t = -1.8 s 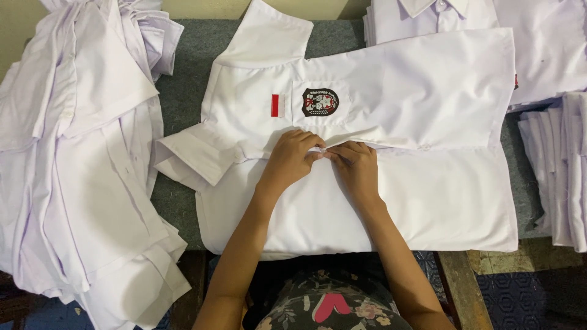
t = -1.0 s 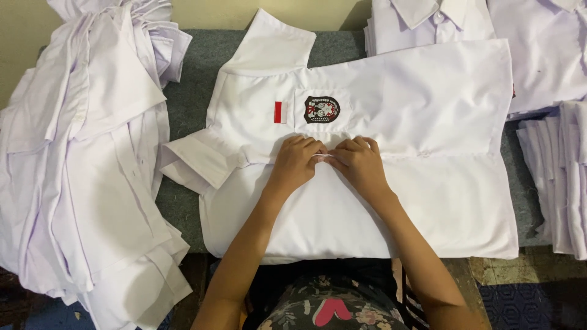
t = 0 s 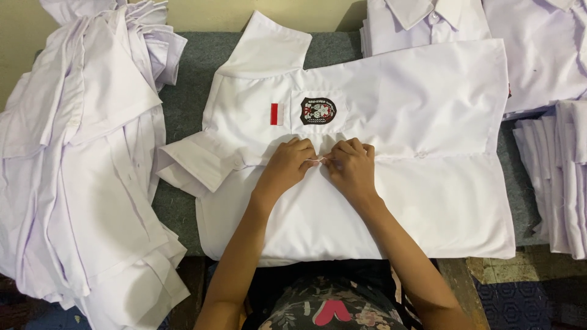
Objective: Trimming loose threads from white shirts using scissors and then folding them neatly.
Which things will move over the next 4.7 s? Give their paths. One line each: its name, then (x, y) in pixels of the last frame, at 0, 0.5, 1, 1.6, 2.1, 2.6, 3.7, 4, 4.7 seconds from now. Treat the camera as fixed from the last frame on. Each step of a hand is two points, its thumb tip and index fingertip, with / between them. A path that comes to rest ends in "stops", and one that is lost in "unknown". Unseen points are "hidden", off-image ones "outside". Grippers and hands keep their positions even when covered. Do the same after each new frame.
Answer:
left hand: (314, 163)/(313, 163) (315, 161)/(314, 161) (314, 162)/(313, 161) (314, 161)/(312, 159) (314, 165)/(313, 162) (315, 166)/(312, 164) (317, 186)/(313, 163) (318, 187)/(313, 165) (343, 179)/(343, 158)
right hand: (323, 161)/(328, 160) (321, 162)/(323, 157) (318, 162)/(321, 162) (322, 161)/(323, 160) (326, 167)/(329, 164) (359, 172)/(355, 162) (395, 174)/(396, 154) (439, 169)/(444, 155) (496, 135)/(502, 139)

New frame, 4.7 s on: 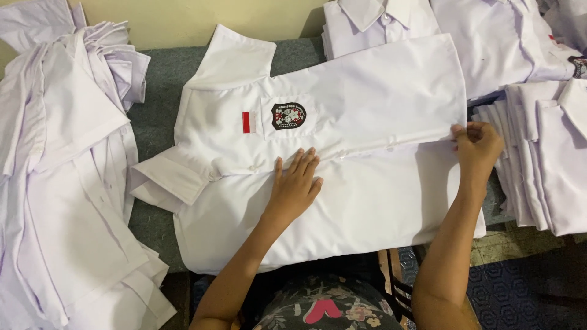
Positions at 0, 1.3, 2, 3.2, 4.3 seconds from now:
left hand: (319, 179)/(317, 158) (324, 132)/(323, 107) (326, 133)/(324, 106) (340, 147)/(338, 151) (342, 145)/(337, 149)
right hand: (456, 123)/(462, 126) (343, 118)/(344, 92) (421, 61)/(436, 42) (343, 160)/(343, 158) (340, 158)/(345, 156)

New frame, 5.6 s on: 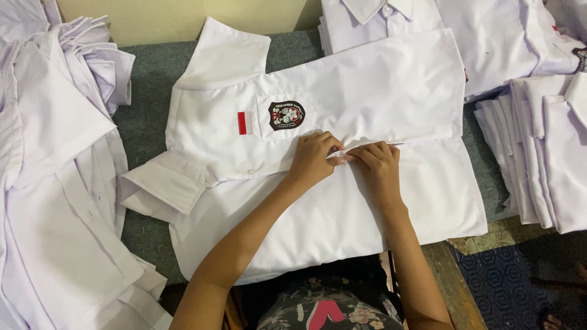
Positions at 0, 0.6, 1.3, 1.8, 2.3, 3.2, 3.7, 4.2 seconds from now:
left hand: (343, 161)/(340, 151) (343, 159)/(341, 152) (336, 159)/(335, 157) (338, 158)/(335, 160) (339, 159)/(330, 161) (337, 160)/(332, 159) (333, 164)/(335, 156) (333, 166)/(338, 162)
right hand: (343, 157)/(349, 155) (345, 155)/(346, 153) (346, 157)/(349, 154) (347, 157)/(350, 156) (344, 160)/(342, 157) (347, 162)/(349, 161) (369, 156)/(366, 152) (383, 162)/(387, 158)

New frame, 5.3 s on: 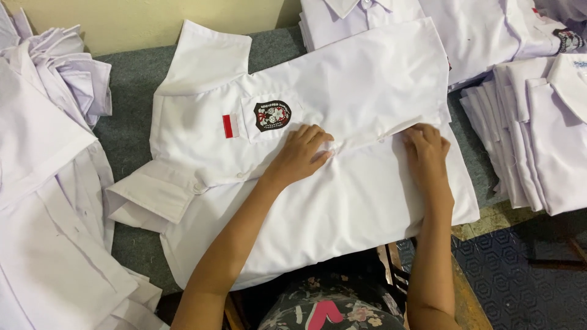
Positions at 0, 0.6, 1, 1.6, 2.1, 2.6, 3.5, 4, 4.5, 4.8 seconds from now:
left hand: (328, 154)/(331, 140) (330, 154)/(341, 133) stops
right hand: (406, 140)/(404, 138) (423, 126)/(430, 133) (436, 119)/(445, 132) (375, 155)/(382, 130) (392, 171)/(404, 150) (433, 189)/(436, 167) (411, 147)/(418, 120) (353, 164)/(352, 137) (409, 148)/(407, 131) (411, 148)/(408, 132)

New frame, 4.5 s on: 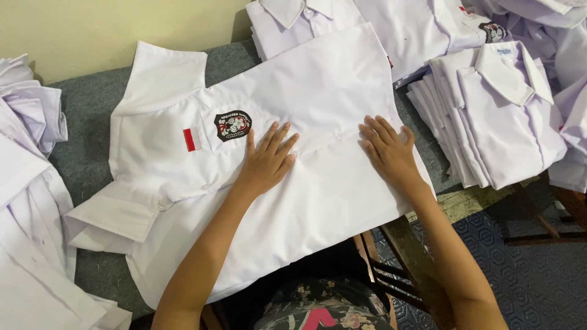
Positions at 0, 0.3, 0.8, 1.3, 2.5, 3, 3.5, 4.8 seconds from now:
left hand: (292, 158)/(298, 137) (292, 158)/(300, 137) (292, 158)/(299, 137) (302, 156)/(310, 139) (339, 138)/(338, 131) (336, 136)/(336, 134) (336, 135)/(335, 133) (339, 131)/(337, 130)
right hand: (362, 142)/(360, 127) (364, 142)/(361, 128) (365, 142)/(361, 128) (350, 155)/(352, 153) (348, 147)/(345, 140) (346, 147)/(343, 138) (347, 145)/(342, 136) (342, 141)/(343, 137)

